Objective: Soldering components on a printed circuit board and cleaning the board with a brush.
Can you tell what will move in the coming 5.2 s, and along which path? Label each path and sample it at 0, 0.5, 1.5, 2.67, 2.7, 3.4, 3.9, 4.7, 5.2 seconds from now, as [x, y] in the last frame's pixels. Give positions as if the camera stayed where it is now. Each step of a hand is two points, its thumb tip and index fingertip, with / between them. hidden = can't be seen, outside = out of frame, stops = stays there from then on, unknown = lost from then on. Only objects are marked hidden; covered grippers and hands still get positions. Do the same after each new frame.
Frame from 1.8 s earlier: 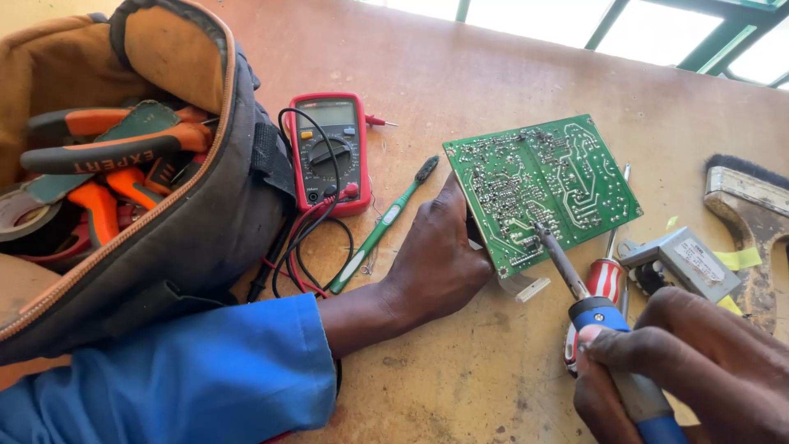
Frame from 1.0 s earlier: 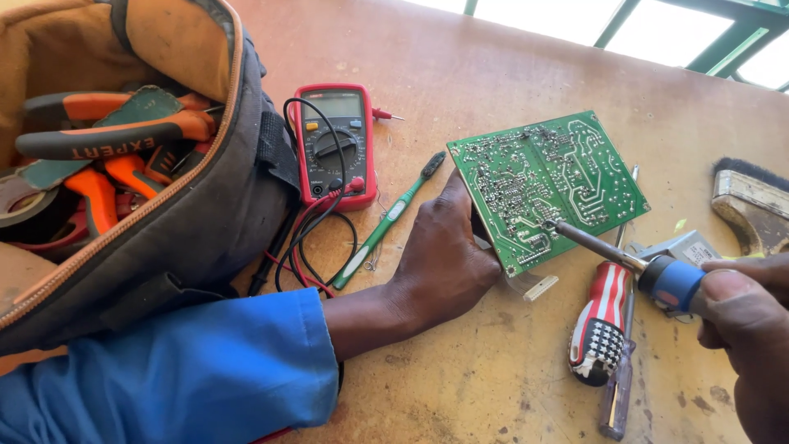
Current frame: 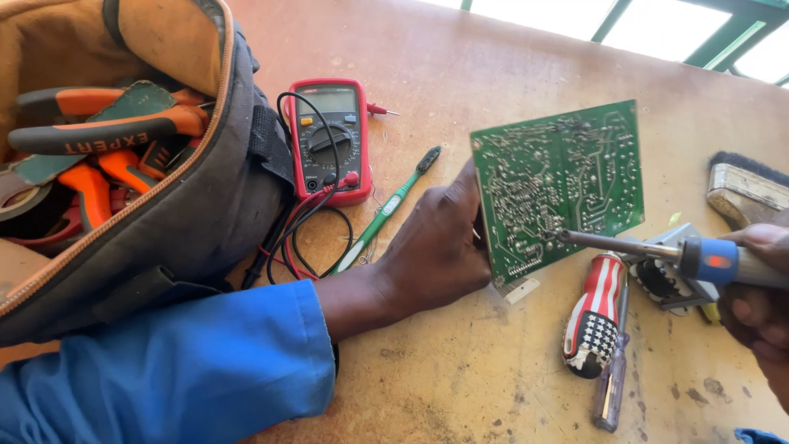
blue and grey soldering iron: [710, 260] [696, 250] [695, 251] [685, 249] [688, 249] [693, 244] [690, 248] [698, 248] [703, 238]
left hand: [523, 241]/[516, 175] [512, 241]/[508, 174] [502, 242]/[503, 176] [517, 242]/[504, 171] [519, 242]/[504, 171] [517, 241]/[510, 172] [518, 239]/[504, 178] [515, 241]/[504, 178] [454, 257]/[452, 255]
right hand: [759, 282]/[747, 234] [735, 224]/[748, 257] [747, 226]/[729, 249] [722, 222]/[732, 260] [723, 222]/[732, 260] [736, 212]/[729, 240] [725, 223]/[739, 260] [731, 224]/[718, 249] [755, 215]/[741, 240]

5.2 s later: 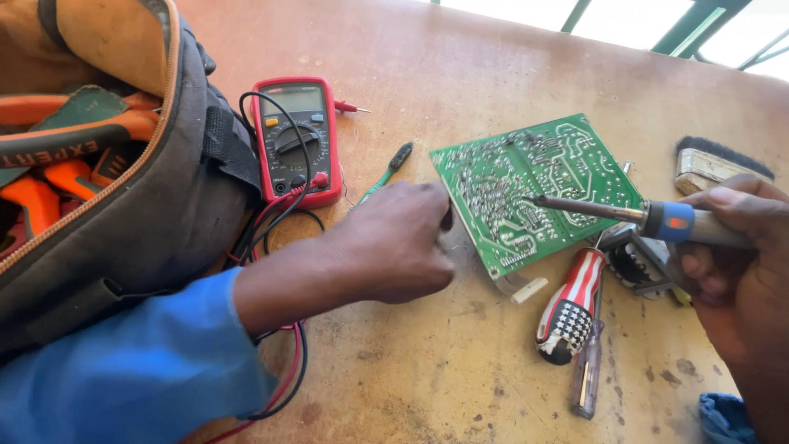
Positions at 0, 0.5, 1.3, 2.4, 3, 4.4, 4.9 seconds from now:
green printed circuit board: [536, 192] [556, 197] stops
blue and grey soldering iron: [669, 222] [631, 180] [624, 211] [620, 203] [595, 216] outside outside
small black electronic component: hidden [553, 247] [581, 292] [579, 293] [553, 301] hidden hidden
left hand: [427, 252]/[426, 249] [552, 255]/[519, 233] [584, 305]/[588, 295] [579, 305]/[570, 318] [540, 308]/[533, 329] [549, 264]/[536, 255] [547, 255]/[529, 193]
right hand: [717, 197]/[705, 222] [666, 246]/[668, 226] [605, 289]/[681, 255] [598, 294]/[676, 245] [564, 298]/[633, 268] outside unknown

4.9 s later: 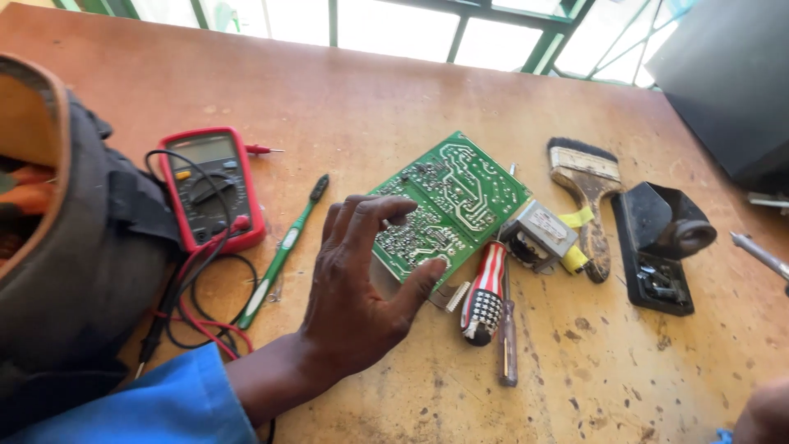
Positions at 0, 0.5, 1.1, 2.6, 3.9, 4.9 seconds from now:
green printed circuit board: [444, 210] [444, 210] [426, 222] [472, 193] [507, 201] [419, 265]
blue and grey soldering iron: [742, 244] [732, 261] [693, 265] stops
left hand: [439, 263]/[414, 214] [463, 310]/[394, 190] [438, 297]/[351, 173] [461, 316]/[370, 170] [407, 228]/[410, 191] [379, 294]/[387, 293]

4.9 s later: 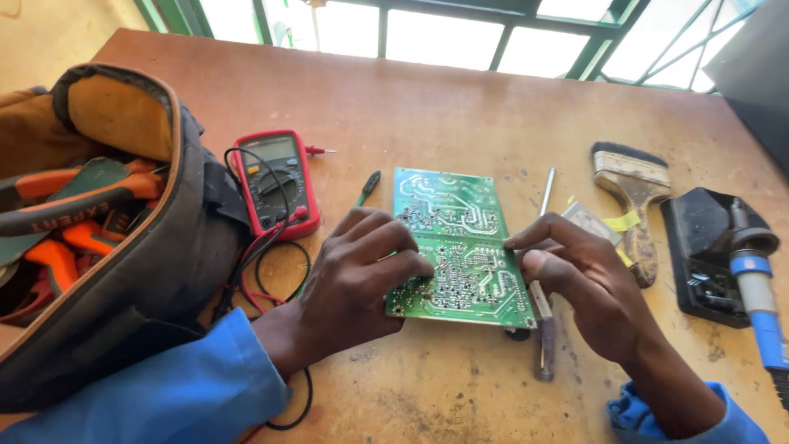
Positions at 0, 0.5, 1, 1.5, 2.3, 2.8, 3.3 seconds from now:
green toothbrush: [361, 200] [361, 200] [361, 200] [361, 200] [361, 200] [344, 235] [372, 205]
left hand: [419, 272]/[427, 269] [433, 292]/[420, 268] [362, 248]/[407, 247] [318, 204]/[332, 197] [325, 236]/[333, 215] [317, 207]/[333, 211] [421, 263]/[445, 182]
right hand: [535, 259]/[513, 257] [492, 291]/[500, 273] [500, 275]/[504, 271] [512, 260]/[515, 268] [509, 269]/[515, 273] [504, 269]/[513, 272] [497, 293]/[500, 276]

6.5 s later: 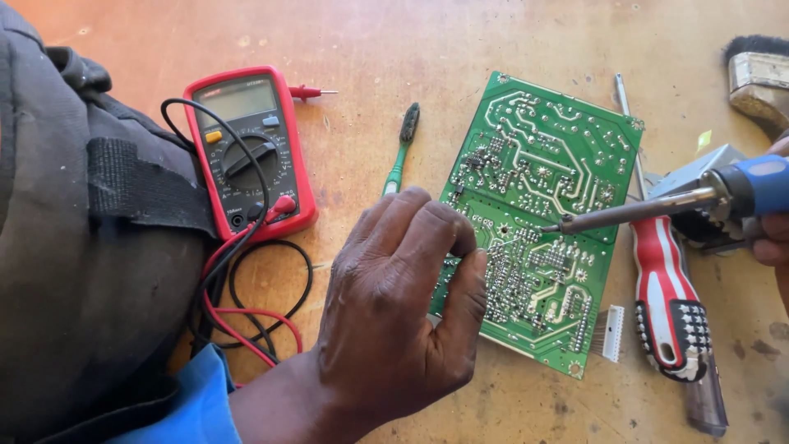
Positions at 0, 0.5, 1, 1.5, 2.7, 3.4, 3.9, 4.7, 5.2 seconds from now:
green printed circuit board: [536, 220] [536, 220] [536, 220] [536, 220] [536, 220] [554, 209] [541, 227] [574, 189] [610, 193]
blue and grey soldering iron: hidden hidden [760, 183] [747, 185] [764, 176] outside outside outside outside
left hand: [477, 252]/[462, 264] [469, 263]/[450, 270] [477, 250]/[462, 262] [467, 244]/[456, 256] [487, 370]/[522, 303] [565, 337]/[532, 317] [529, 357]/[487, 362] [570, 253]/[540, 265] [603, 267]/[567, 289]

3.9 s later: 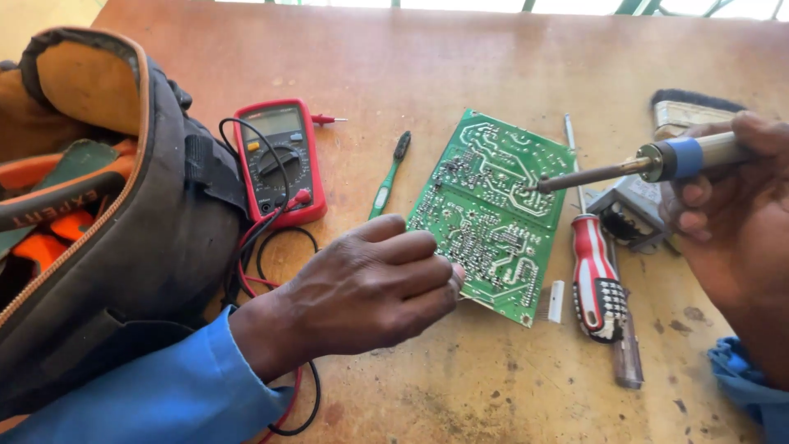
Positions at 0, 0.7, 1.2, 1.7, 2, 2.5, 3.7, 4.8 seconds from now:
green printed circuit board: [491, 213] [503, 179] [531, 184] [479, 229] stops
blue and grey soldering iron: [676, 158] [724, 135] [758, 120] [615, 197] [607, 210] [604, 210] [616, 223] [626, 222]
left hand: [463, 280]/[438, 289] [473, 195]/[460, 205] [503, 213]/[481, 226] [437, 316]/[405, 304] [404, 250]/[391, 253] [419, 263]/[400, 274] [412, 268]/[404, 281] [410, 271]/[402, 284]

